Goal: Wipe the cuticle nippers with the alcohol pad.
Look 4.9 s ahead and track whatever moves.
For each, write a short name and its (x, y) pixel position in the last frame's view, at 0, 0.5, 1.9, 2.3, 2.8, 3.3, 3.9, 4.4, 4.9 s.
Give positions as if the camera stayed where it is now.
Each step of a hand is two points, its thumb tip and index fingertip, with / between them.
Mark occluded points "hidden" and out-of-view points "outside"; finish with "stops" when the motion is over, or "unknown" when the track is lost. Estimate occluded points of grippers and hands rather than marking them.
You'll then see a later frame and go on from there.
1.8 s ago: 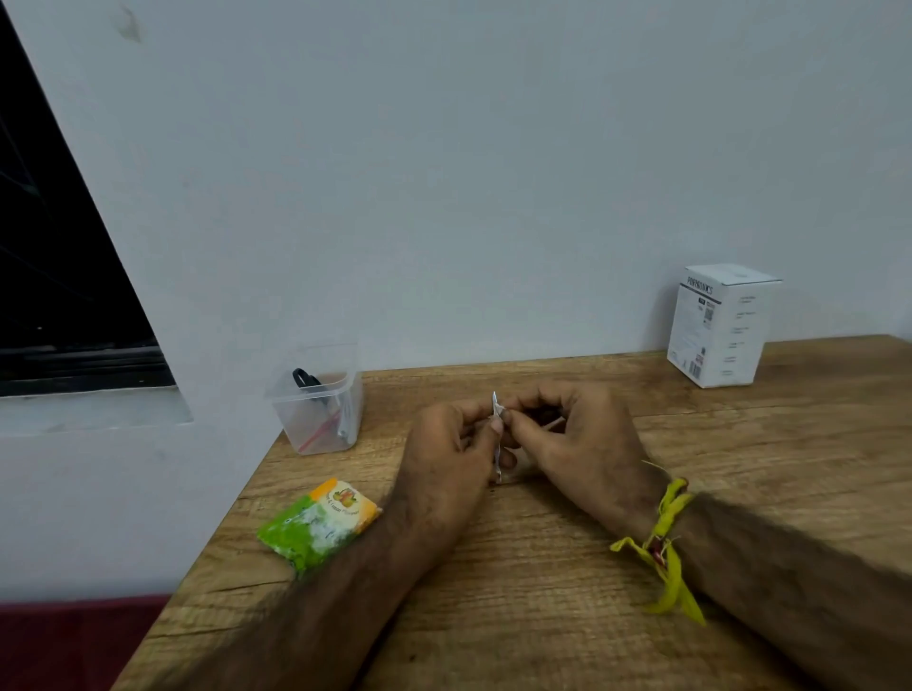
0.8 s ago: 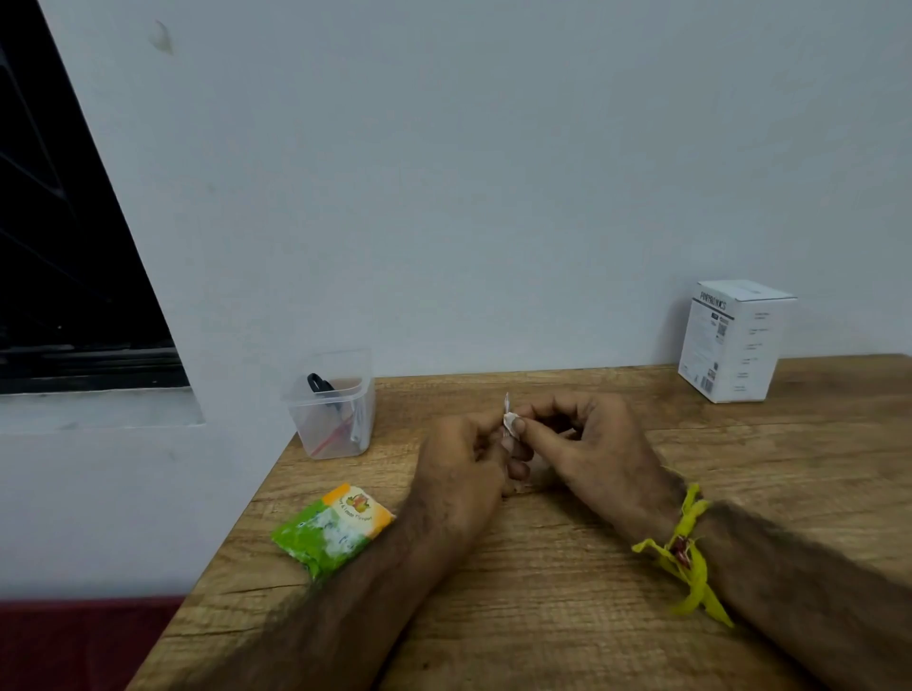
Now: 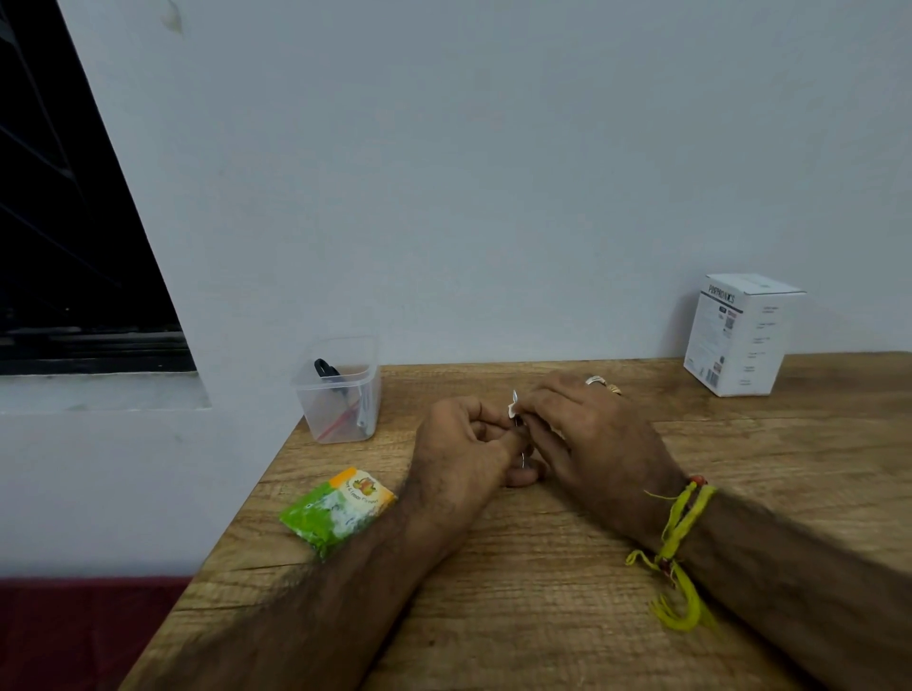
small white alcohol pad: (512, 409) (516, 399) (509, 415) (510, 418) (506, 421) (506, 432) (499, 433) (497, 456) (498, 464)
left hand: (534, 430)/(523, 428) (534, 439)/(527, 435) (527, 440)/(524, 410) (528, 450)/(526, 407) (526, 450)/(522, 399) (523, 452)/(526, 405) (498, 396)/(494, 403) stops
right hand: (527, 414)/(519, 415) (532, 406)/(524, 408) (525, 423)/(514, 426) (528, 421)/(519, 420) (523, 433)/(509, 425) (526, 447)/(507, 433) (514, 454)/(500, 448) (514, 463)/(501, 459) (518, 474)/(506, 474)

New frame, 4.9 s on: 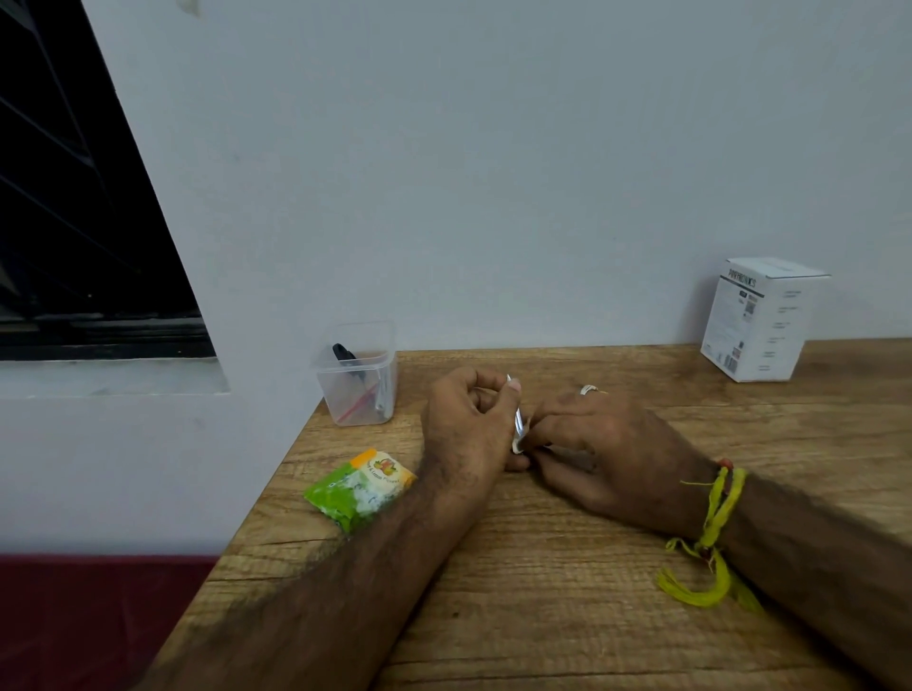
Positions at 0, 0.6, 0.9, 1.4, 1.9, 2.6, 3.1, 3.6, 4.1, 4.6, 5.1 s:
small white alcohol pad: (516, 446) (511, 447) (511, 454) (518, 441) (510, 434) (511, 430) (509, 430) (523, 418) (526, 414) (539, 400) (525, 420)
left hand: (515, 378)/(510, 388) (508, 380)/(504, 389) (504, 381)/(500, 393) (492, 378)/(490, 386) (497, 376)/(491, 386) (498, 377)/(492, 387) (496, 377)/(492, 386) (499, 368)/(499, 374) (518, 379)/(520, 372) (528, 383)/(530, 377) (532, 385)/(535, 382)
right hand: (536, 456)/(523, 455) (530, 455)/(522, 455) (532, 463)/(529, 462) (535, 448)/(533, 450) (522, 441)/(511, 439) (526, 440)/(518, 439) (528, 440)/(522, 444) (535, 424)/(530, 426) (536, 410)/(533, 414) (541, 397)/(539, 402) (535, 410)/(530, 418)

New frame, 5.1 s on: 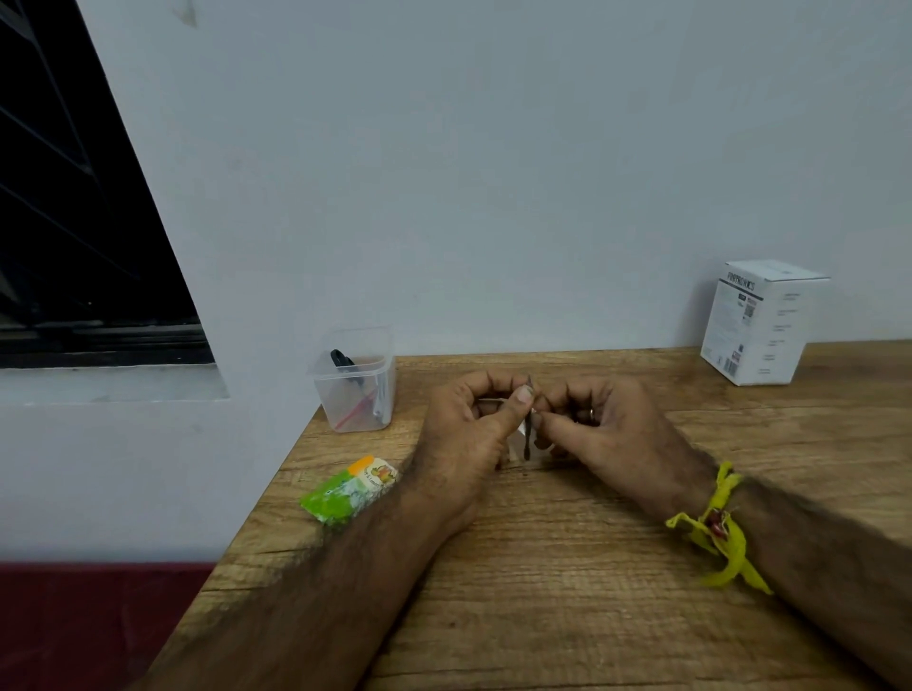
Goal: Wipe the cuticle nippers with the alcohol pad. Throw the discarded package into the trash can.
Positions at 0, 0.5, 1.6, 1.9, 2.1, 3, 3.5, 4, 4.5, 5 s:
metal cuticle nippers: (529, 419) (524, 425) (518, 419) (519, 419) (519, 418) (509, 365) hidden hidden hidden hidden
small white alcohol pad: (523, 426) (517, 432) (525, 426) (525, 428) (524, 424) (553, 387) (547, 375) (542, 374) (540, 373) (534, 382)
left hand: (530, 391)/(533, 387) (531, 391)/(531, 387) (519, 393)/(521, 388) (521, 393)/(524, 390) (521, 392)/(524, 388) (494, 383)/(505, 355) (331, 355)/(321, 324) (365, 302)/(343, 279) (491, 406)/(493, 403) (478, 383)/(480, 382)
right hand: (533, 415)/(529, 424) (531, 422)/(525, 429) (532, 418)/(526, 423) (531, 422)/(524, 426) (532, 419)/(526, 424) (550, 380)/(558, 393) (546, 367)/(551, 377) (540, 368)/(547, 379) (547, 379)/(546, 378) (540, 386)/(540, 384)

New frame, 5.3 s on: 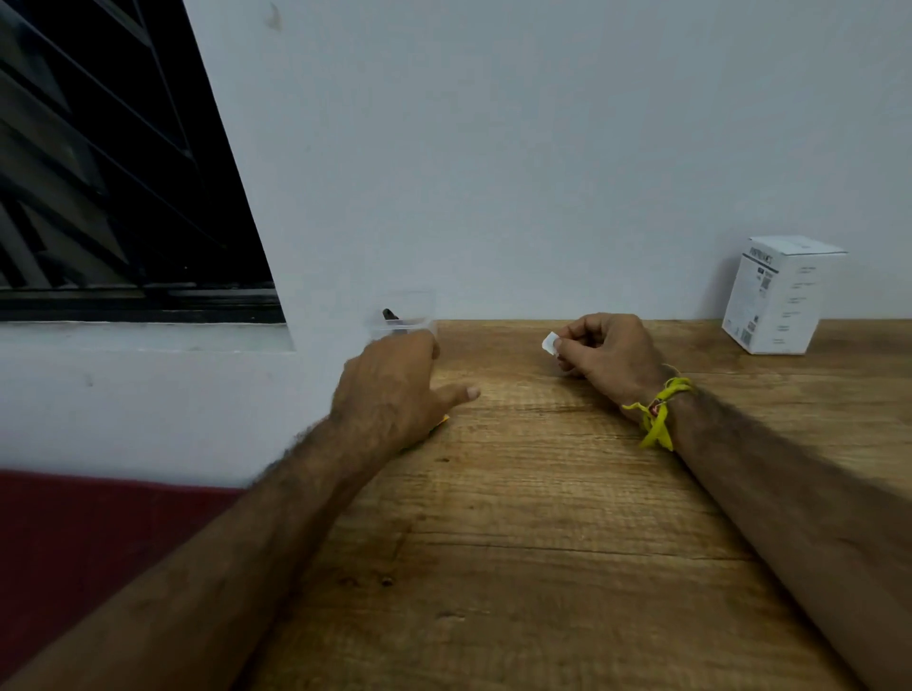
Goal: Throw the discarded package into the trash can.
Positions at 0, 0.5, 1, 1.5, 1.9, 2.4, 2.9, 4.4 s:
small white alcohol pad: (551, 343) (552, 345) (537, 317) (490, 346) (491, 347) (486, 341) (482, 334) hidden
green and orange packet: (424, 405) (462, 387) (472, 354) (467, 359) (479, 356) (479, 356) (466, 327) hidden
left hand: (478, 382)/(434, 355) (497, 391)/(463, 333) (515, 374)/(484, 326) (511, 387)/(476, 306) (516, 385)/(486, 303) (520, 386)/(483, 299) (504, 358)/(465, 283) unknown
right hand: (552, 344)/(556, 345) (550, 341)/(558, 346) (541, 317)/(539, 319) (497, 345)/(494, 346) (496, 333)/(491, 356) (498, 325)/(490, 342) (464, 362)/(483, 318) unknown

